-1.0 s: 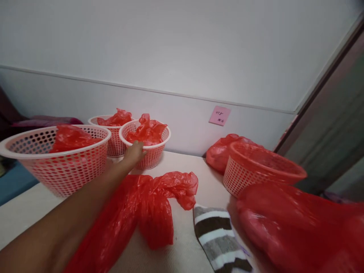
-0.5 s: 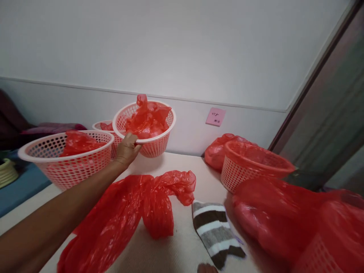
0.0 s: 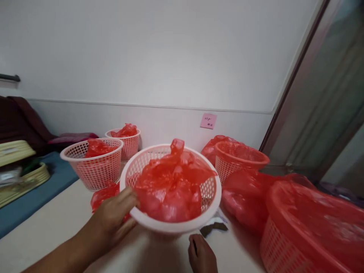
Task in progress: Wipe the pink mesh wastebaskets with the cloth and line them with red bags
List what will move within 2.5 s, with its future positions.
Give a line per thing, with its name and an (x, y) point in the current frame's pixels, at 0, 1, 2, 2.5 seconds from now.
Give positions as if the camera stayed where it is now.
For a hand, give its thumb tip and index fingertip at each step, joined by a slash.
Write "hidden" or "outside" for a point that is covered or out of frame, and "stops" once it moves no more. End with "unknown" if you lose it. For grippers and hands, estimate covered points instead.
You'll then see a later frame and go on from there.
pink mesh wastebasket: (170, 196) outside (145, 264) (145, 264)
filled, knotted red plastic bag: (169, 188) (145, 251) (147, 251) (137, 219)
left hand: (138, 212)/(140, 213) outside (143, 211)/(150, 207) (124, 167)/(126, 160)
right hand: (193, 241)/(188, 243) (157, 247)/(159, 217) (159, 227)/(151, 205) (144, 224)/(168, 163)

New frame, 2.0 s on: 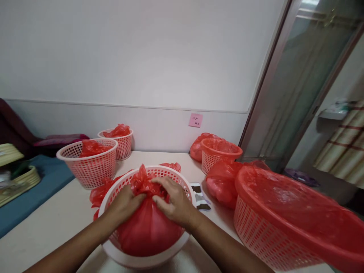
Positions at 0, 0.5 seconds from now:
filled, knotted red plastic bag: (148, 216) (142, 189)
left hand: (143, 192)/(148, 189) (130, 157)/(131, 152)
right hand: (156, 199)/(150, 184) (147, 193)/(161, 153)

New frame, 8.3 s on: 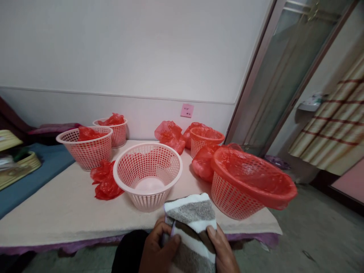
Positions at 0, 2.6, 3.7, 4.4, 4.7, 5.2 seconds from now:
pink mesh wastebasket: (148, 176) (170, 206) (166, 207) (157, 206) (150, 209) (146, 204)
striped cleaning cloth: (191, 231) (237, 191) (205, 186) (199, 189) (188, 177) (192, 201)
left hand: (179, 234)/(174, 240) (137, 198)/(133, 179) (134, 208)/(128, 192) (125, 192)/(122, 183) (131, 177)/(136, 167) (123, 175)/(126, 165)
right hand: (209, 223)/(201, 209) (222, 195)/(224, 183) (200, 175)/(202, 168) (195, 179)/(197, 168) (184, 174)/(185, 159) (192, 195)/(194, 182)

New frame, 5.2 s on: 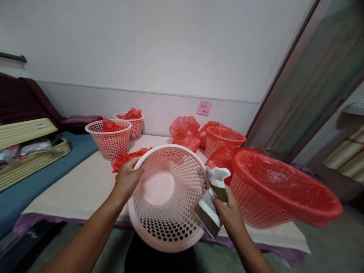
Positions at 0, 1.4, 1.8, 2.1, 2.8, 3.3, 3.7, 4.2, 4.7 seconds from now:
pink mesh wastebasket: (167, 197) (171, 176) (172, 199) (168, 204) (173, 205) (173, 196) (176, 194) (185, 195) (170, 197)
striped cleaning cloth: (212, 201) (182, 206) (206, 200) (195, 202) (165, 202) (178, 215) (181, 216) (174, 201) (149, 209)
left hand: (146, 166)/(149, 157) (148, 184)/(145, 165) (151, 196)/(150, 173) (156, 199)/(153, 179) (149, 211)/(146, 187) (149, 196)/(146, 178) (153, 191)/(152, 173) unknown
right hand: (213, 195)/(214, 182) (193, 227)/(179, 209) (219, 208)/(213, 193) (202, 193)/(199, 182) (162, 207)/(160, 208) (169, 235)/(164, 235) (174, 256)/(166, 228) (163, 225)/(166, 220) (153, 228)/(146, 220)

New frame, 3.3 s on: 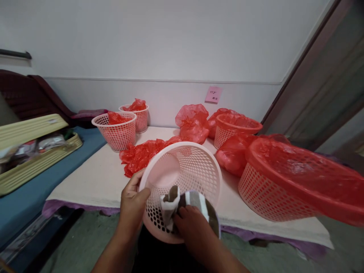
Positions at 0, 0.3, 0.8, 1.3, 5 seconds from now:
pink mesh wastebasket: (180, 188) (184, 187) (193, 188) (178, 188) (203, 218)
striped cleaning cloth: (187, 206) (189, 207) (181, 193) (156, 200) hidden
left hand: (154, 189)/(151, 170) (158, 183)/(157, 165) unknown
right hand: (177, 226)/(172, 225) (183, 246)/(174, 218) (171, 217)/(174, 212) (161, 218)/(154, 210) unknown

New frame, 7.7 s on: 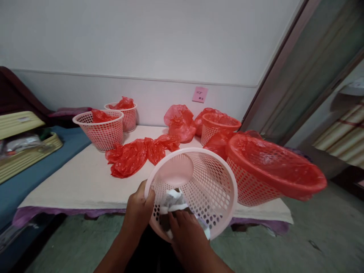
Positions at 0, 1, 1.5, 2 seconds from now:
pink mesh wastebasket: (190, 193) hidden hidden (186, 203)
striped cleaning cloth: (177, 208) (153, 192) (160, 193) (164, 194)
right hand: (172, 241)/(165, 215) (151, 214)/(144, 202) unknown

